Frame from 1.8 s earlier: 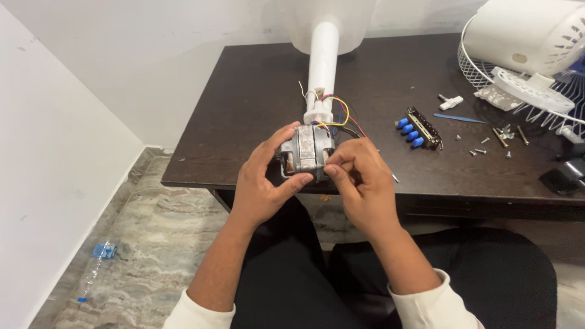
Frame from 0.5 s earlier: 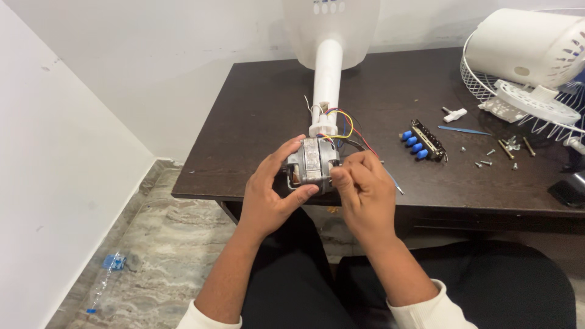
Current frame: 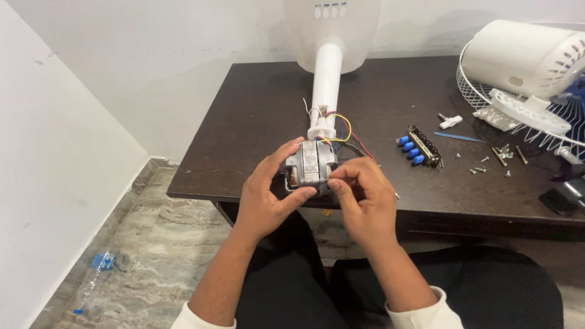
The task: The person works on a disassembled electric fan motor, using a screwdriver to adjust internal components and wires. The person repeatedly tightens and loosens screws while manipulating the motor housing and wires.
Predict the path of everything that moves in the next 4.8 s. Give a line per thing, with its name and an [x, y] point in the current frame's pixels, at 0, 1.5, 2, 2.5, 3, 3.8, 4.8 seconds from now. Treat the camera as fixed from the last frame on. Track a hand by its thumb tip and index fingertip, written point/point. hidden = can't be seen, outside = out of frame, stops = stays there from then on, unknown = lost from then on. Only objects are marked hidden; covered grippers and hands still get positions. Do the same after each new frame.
left hand: [314, 193]/[295, 145] [316, 197]/[297, 147] [311, 197]/[298, 145] [309, 193]/[295, 141] [306, 195]/[293, 144] [322, 196]/[325, 137] [327, 194]/[330, 138]

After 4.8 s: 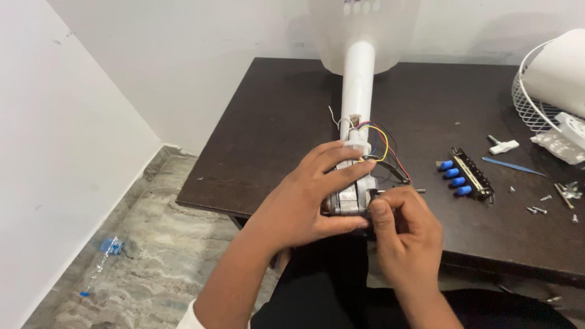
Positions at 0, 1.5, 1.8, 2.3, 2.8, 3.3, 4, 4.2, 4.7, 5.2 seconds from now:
left hand: [364, 227]/[374, 164] [344, 227]/[345, 156] [347, 228]/[348, 156] [350, 224]/[349, 157] [351, 225]/[352, 158] [346, 221]/[347, 156] [349, 224]/[347, 159] [350, 225]/[348, 159] [350, 230]/[347, 162] [336, 220]/[339, 179]
right hand: [373, 200]/[379, 208] [375, 199]/[377, 211] [373, 212]/[376, 213] [380, 202]/[388, 203] [382, 195]/[384, 205] [376, 204]/[376, 204] [375, 207]/[378, 214] [377, 207]/[378, 213] [376, 195]/[385, 216] [374, 210]/[377, 208]

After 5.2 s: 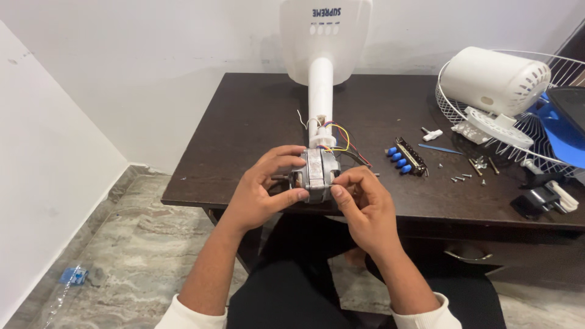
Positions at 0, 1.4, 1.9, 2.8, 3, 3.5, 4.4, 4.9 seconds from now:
thin blue screwdriver: hidden hidden hidden hidden hidden [376, 192] [363, 200] [337, 187]
right hand: [334, 188]/[337, 186] [328, 180]/[335, 186] [331, 176]/[333, 191] [325, 189]/[328, 187] [333, 189]/[334, 184] [365, 205]/[382, 173] [363, 205]/[360, 194] [351, 201]/[346, 190]

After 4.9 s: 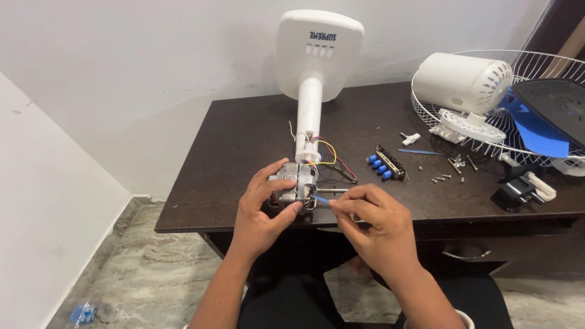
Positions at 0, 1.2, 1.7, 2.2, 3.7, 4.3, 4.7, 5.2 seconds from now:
right hand: [338, 212]/[331, 202] [332, 204]/[328, 194] [331, 200]/[322, 194] [330, 205]/[331, 200] [340, 205]/[330, 201] [332, 202]/[332, 196] [331, 197]/[329, 191] [330, 196]/[326, 197]

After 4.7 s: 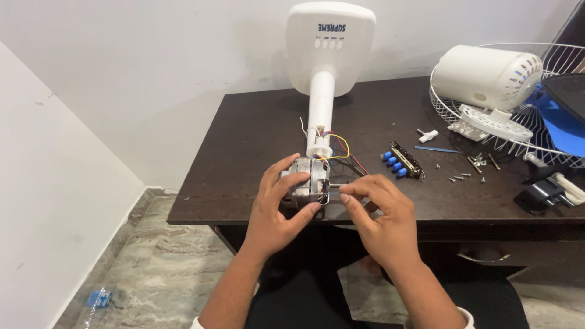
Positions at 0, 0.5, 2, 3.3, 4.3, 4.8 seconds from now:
right hand: [346, 196]/[344, 190] [344, 194]/[340, 196] [342, 199]/[342, 198] [338, 199]/[329, 199] [337, 196]/[338, 198] [339, 207]/[338, 196]

